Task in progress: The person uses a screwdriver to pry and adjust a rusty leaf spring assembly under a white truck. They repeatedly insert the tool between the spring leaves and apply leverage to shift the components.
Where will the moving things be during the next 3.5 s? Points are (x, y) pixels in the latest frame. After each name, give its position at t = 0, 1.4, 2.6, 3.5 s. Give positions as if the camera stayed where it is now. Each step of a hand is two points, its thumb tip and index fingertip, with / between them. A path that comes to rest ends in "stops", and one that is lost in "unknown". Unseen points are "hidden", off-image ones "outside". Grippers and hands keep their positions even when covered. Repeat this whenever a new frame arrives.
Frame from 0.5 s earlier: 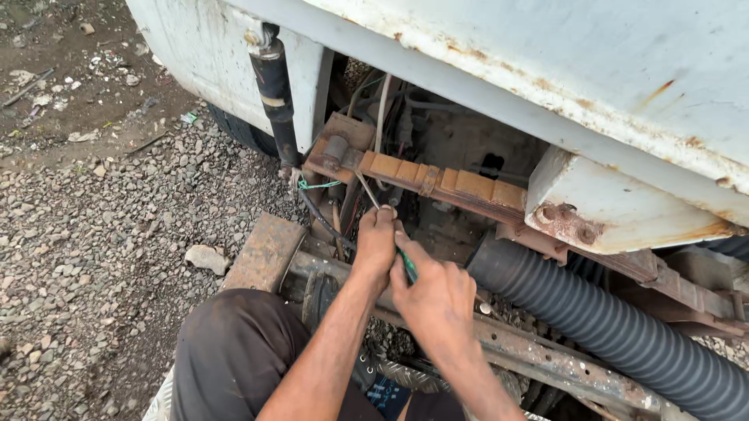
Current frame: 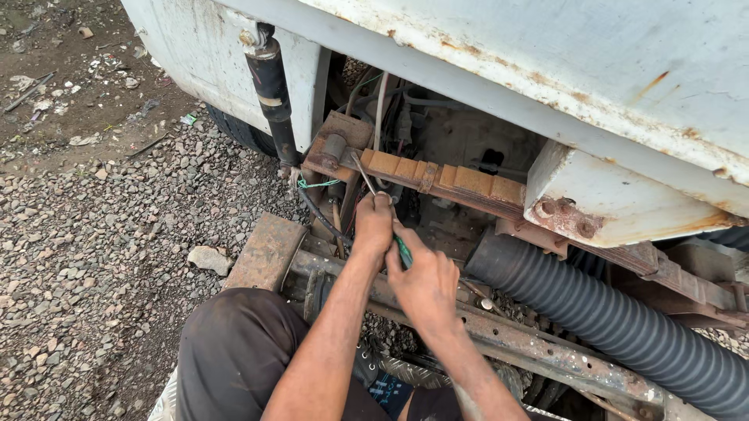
green-handled screwdriver: (387, 215) (416, 209) (392, 220) (390, 214)
left hand: (384, 196)/(394, 207) (403, 182)/(412, 179) (388, 193)/(398, 192) (384, 191)/(398, 195)
right hand: (393, 248)/(398, 223) (386, 229)/(388, 216) (385, 238)/(381, 223) (393, 240)/(386, 221)

